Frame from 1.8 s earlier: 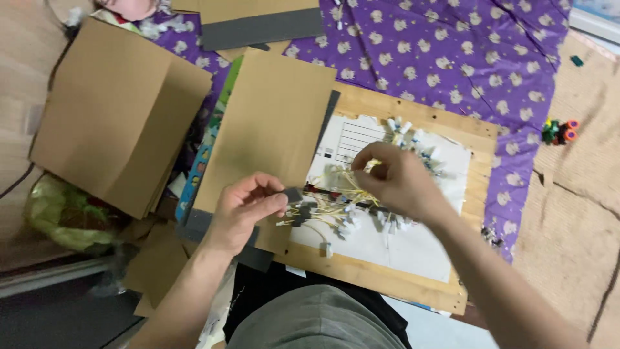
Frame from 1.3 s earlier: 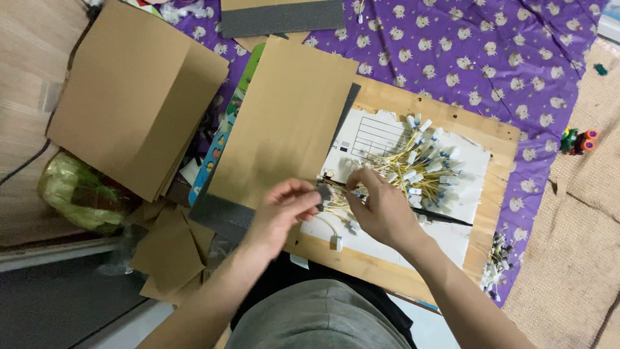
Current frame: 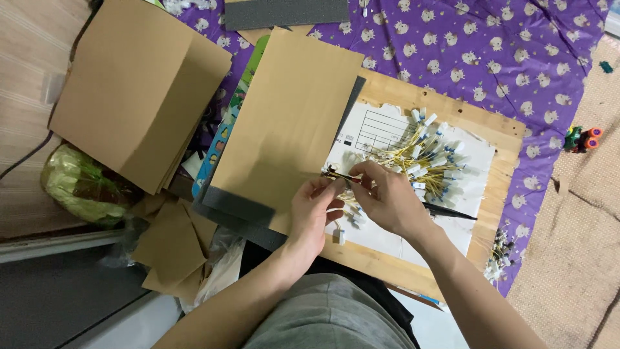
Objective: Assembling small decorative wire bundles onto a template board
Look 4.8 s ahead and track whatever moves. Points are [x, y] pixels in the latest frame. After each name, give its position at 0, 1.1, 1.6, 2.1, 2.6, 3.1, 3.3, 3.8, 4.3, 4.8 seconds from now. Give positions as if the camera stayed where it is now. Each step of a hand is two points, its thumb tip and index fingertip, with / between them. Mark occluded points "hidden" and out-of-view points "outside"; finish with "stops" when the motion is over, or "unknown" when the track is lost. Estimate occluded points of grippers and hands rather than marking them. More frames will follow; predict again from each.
dark gray foam square: [342, 185] [352, 190] [347, 210] [328, 200] hidden hidden hidden hidden hidden hidden
yellow wire with white connectors: [347, 177] [347, 195] [352, 211] [339, 202] hidden hidden hidden hidden hidden hidden
dark gray foam square: hidden hidden hidden hidden [262, 221] [253, 214] [316, 197] [343, 182] [343, 173] [343, 184]
yellow wire with white connectors: hidden hidden hidden hidden [409, 159] [337, 174] [337, 177] [347, 176] [347, 180] [346, 192]
left hand: [343, 181]/[331, 184] [332, 177]/[348, 169] [353, 221]/[361, 200] [322, 199]/[330, 192] [274, 232]/[266, 221] [281, 231]/[274, 219] [308, 205]/[300, 186] [346, 186]/[338, 187] [318, 164]/[347, 184] [339, 191]/[332, 169]
right hand: [355, 186]/[351, 176] [362, 205]/[363, 203] [360, 215]/[359, 218] [415, 174]/[414, 176] [411, 166]/[414, 162] [342, 177]/[341, 175] [347, 182]/[342, 180] [354, 183]/[351, 174] [354, 183]/[355, 184] [357, 195]/[357, 196]

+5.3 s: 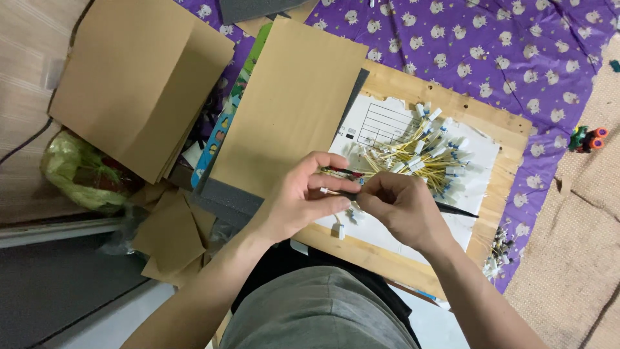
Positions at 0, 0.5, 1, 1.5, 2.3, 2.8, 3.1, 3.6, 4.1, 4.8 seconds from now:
dark gray foam square: [347, 195] [315, 191] hidden hidden hidden hidden hidden hidden hidden hidden
yellow wire with white connectors: [353, 196] [329, 194] hidden hidden hidden hidden hidden hidden hidden hidden
dark gray foam square: hidden hidden [248, 220] [288, 198] [340, 182] [344, 180] [338, 193] [354, 192] [346, 186] [347, 197]
yellow wire with white connectors: hidden hidden [394, 157] [349, 163] [345, 172] [348, 175] [344, 181] [350, 190] [349, 188] [355, 196]
left hand: [349, 204]/[347, 167] [308, 193]/[316, 184] [268, 230]/[251, 219] [279, 204]/[274, 191] [336, 186]/[330, 186] [343, 179]/[333, 181] [311, 158]/[348, 175] [307, 156]/[344, 195] [346, 193]/[343, 166] [355, 209]/[353, 174]
right hand: [359, 201]/[361, 207] [401, 145]/[394, 143] [400, 152]/[393, 151] [353, 168]/[350, 161] [356, 181]/[348, 168] [358, 182]/[353, 173] [358, 184]/[355, 180] [362, 190]/[357, 190] [364, 193]/[360, 191] [360, 200]/[360, 217]

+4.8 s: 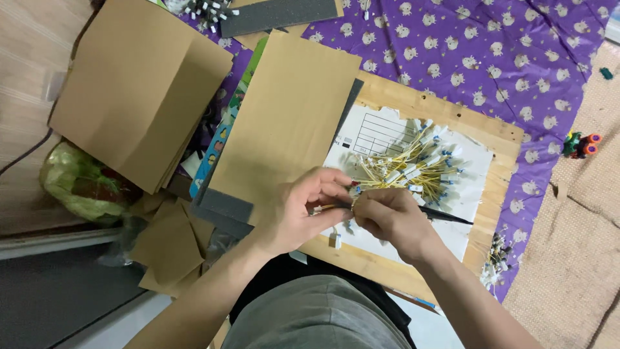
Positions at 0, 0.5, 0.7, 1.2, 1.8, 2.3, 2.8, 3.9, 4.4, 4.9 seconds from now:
dark gray foam square: [343, 205] [311, 202] hidden hidden hidden hidden hidden hidden hidden hidden
yellow wire with white connectors: [351, 204] [325, 202] hidden hidden hidden hidden hidden hidden hidden hidden
dark gray foam square: hidden hidden hidden [230, 222] [273, 209] [320, 198] [335, 192] [343, 186] [343, 182] [353, 175]
yellow wire with white connectors: hidden hidden hidden [372, 161] [340, 180] [341, 183] [341, 179] [346, 180] [349, 180] [359, 176]
yellow wire with white connectors: hidden hidden hidden hidden hidden hidden hidden [365, 175] [373, 172] [384, 166]
left hand: [351, 217]/[349, 182] [284, 201]/[293, 189] [252, 225]/[258, 204] [256, 236]/[234, 234] [278, 214]/[268, 211] [317, 199]/[314, 189] [330, 196]/[326, 196] [340, 181]/[331, 187] [343, 194]/[350, 221] [451, 241]/[466, 304]
right hand: [356, 207]/[356, 224] [396, 161]/[395, 161] [404, 151]/[400, 149] [380, 170]/[378, 165] [347, 186]/[350, 182] [351, 190]/[349, 178] [352, 181]/[350, 176] [350, 189]/[354, 181] [356, 179]/[362, 186] [363, 171]/[368, 177]

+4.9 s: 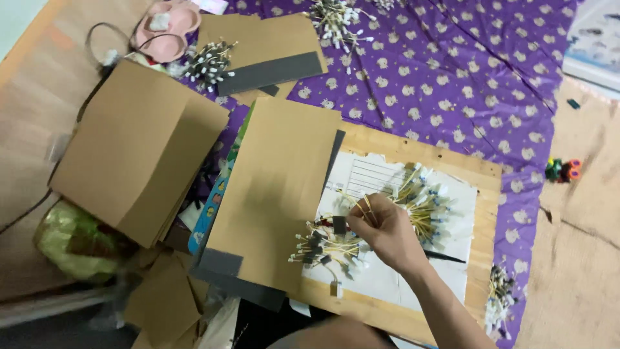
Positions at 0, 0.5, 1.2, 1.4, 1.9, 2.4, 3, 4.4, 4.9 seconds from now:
dark gray foam square: [339, 225] [332, 229] [326, 257] [320, 249] [328, 251] [326, 242] hidden hidden hidden
yellow wire with white connectors: [345, 226] [339, 228] [317, 262] [317, 259] [328, 251] [332, 246] [348, 247] hidden hidden
yellow wire with white connectors: [366, 214] [356, 217] [341, 258] [349, 251] [358, 244] [355, 243] [354, 235] [330, 233] [330, 228]
left hand: [407, 304]/outside [321, 224]/[337, 251] [295, 232]/[321, 248] [309, 239]/[330, 251] [334, 261]/[333, 234] [317, 238]/[330, 218] [334, 250]/[346, 241] [259, 259]/[265, 250] [226, 280]/[233, 262]
right hand: [348, 221]/[353, 226] [341, 220]/[346, 226] [326, 259]/[333, 270] [333, 257]/[341, 265] [343, 253]/[347, 259] [341, 248]/[347, 258] [341, 244]/[352, 256] [337, 235]/[330, 227] [337, 236]/[331, 229]

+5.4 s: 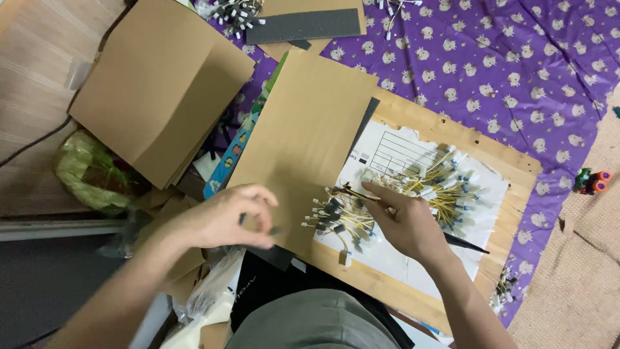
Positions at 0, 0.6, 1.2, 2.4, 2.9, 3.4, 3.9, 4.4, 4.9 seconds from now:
yellow wire with white connectors: [366, 196] [364, 196] [365, 199] [367, 213] [375, 219] [353, 217] hidden hidden hidden
dark gray foam square: [272, 231] [355, 199] [359, 199] [365, 212] [368, 220] [340, 208] hidden hidden hidden
dark gray foam square: hidden [235, 215] [235, 215] [235, 215] [235, 215] [235, 215] [235, 215] [229, 216] [221, 217]
left hand: [271, 246]/[259, 234] [351, 204]/[346, 205] [358, 202]/[348, 206] [370, 223]/[364, 201] [370, 232]/[374, 193] [341, 218]/[353, 218] [348, 201]/[349, 195] [243, 212]/[254, 197] [239, 237]/[225, 231]
right hand: [372, 207]/[364, 190] [373, 210]/[363, 191] [372, 209]/[366, 199] [377, 218]/[376, 218] [378, 227]/[375, 225] [411, 197]/[403, 180] [343, 213]/[357, 173] [366, 205]/[368, 191] [369, 207]/[372, 189]

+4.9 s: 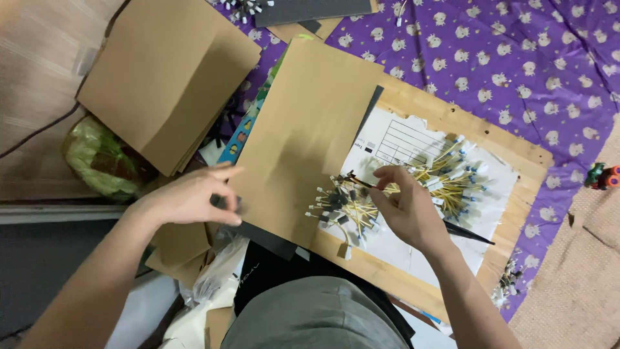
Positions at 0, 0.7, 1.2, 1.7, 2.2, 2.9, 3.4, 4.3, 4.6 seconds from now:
dark gray foam square: [225, 203] [359, 191] [359, 192] [361, 192] [362, 188] [363, 187] [364, 203] [354, 217] [345, 206]
yellow wire with white connectors: [371, 186] [367, 184] [366, 185] [366, 184] [368, 188] [370, 187] [362, 202] [368, 220] [359, 209]
left hand: [243, 223]/[229, 217] [355, 197]/[350, 197] [357, 199]/[349, 198] [359, 189]/[348, 193] [360, 196]/[350, 197] [349, 185]/[362, 208] [365, 214]/[366, 188] [356, 221]/[367, 216] [337, 210]/[342, 204]
right hand: [373, 196]/[377, 177] [374, 191]/[374, 184] [374, 191]/[374, 185] [373, 191]/[375, 189] [374, 193]/[376, 191] [377, 190]/[379, 188] [375, 206]/[378, 207] [395, 216]/[384, 212] [400, 183]/[399, 181]

